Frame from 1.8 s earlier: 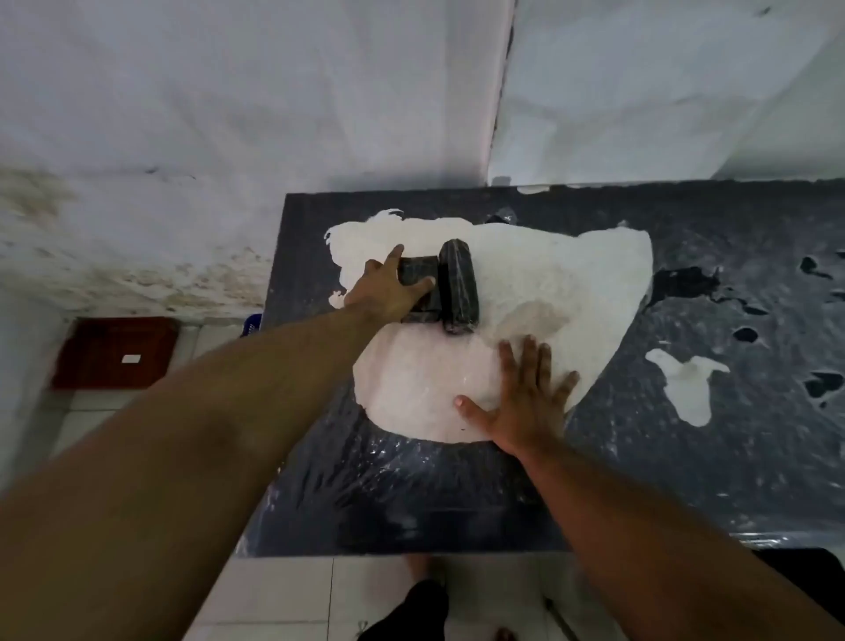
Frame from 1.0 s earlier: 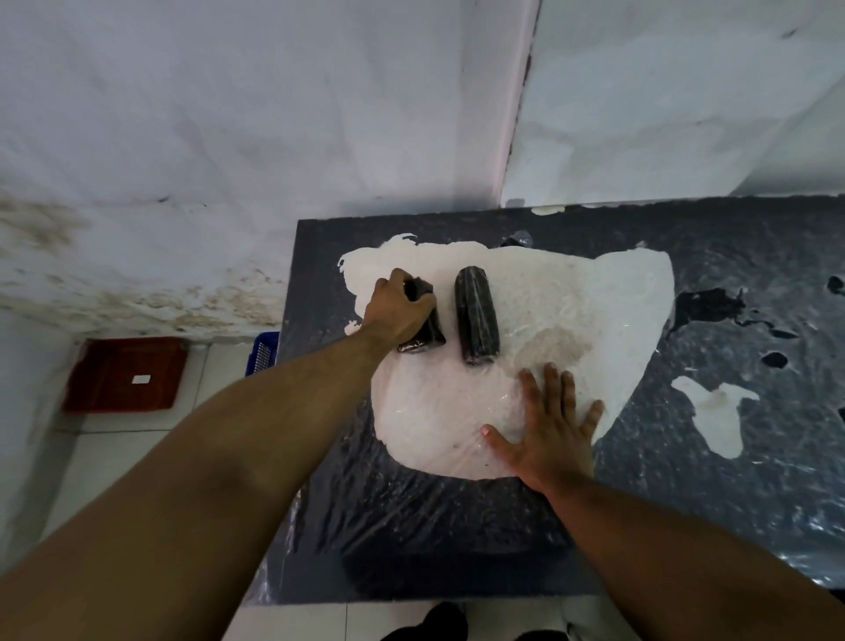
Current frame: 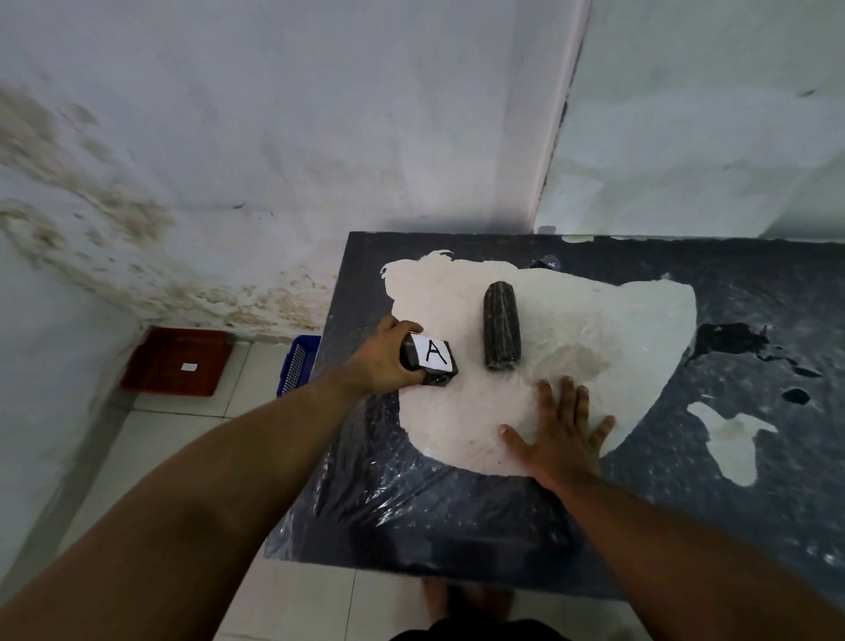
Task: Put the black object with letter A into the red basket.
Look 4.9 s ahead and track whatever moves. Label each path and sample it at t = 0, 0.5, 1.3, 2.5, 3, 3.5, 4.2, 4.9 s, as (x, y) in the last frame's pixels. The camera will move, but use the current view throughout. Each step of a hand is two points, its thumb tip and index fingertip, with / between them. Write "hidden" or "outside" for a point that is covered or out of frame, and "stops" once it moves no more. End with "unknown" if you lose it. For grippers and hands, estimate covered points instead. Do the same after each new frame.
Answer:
black box labeled A: (429, 358) (373, 383) (41, 452) outside (96, 323) (170, 353) (195, 348) (194, 347)
left hand: (426, 376)/(420, 330) (365, 412)/(359, 362) (30, 479)/(15, 437) outside (83, 329)/(96, 310) (163, 359)/(170, 343) (185, 354)/(187, 342) (152, 351)/(156, 334)
right hand: (506, 425)/(550, 379) (423, 462)/(423, 393) (75, 483)/(113, 432) (2, 326)/(39, 303) (103, 341)/(130, 319) (168, 378)/(191, 353) (180, 391)/(207, 361) (158, 361)/(188, 340)

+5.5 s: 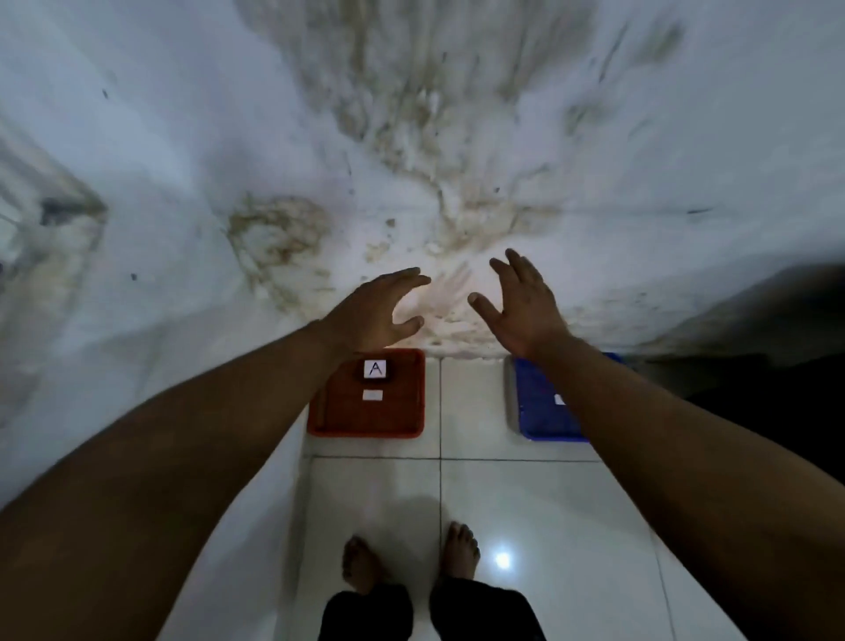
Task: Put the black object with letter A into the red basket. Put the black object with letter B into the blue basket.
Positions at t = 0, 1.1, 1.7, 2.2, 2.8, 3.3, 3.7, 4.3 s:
long black object labeled B: hidden outside outside outside outside outside outside (788, 389)
left hand: (424, 319)/(428, 275) outside outside outside outside outside outside (713, 446)/(709, 392)
right hand: (480, 290)/(505, 254) outside outside outside outside outside outside (777, 399)/(805, 380)

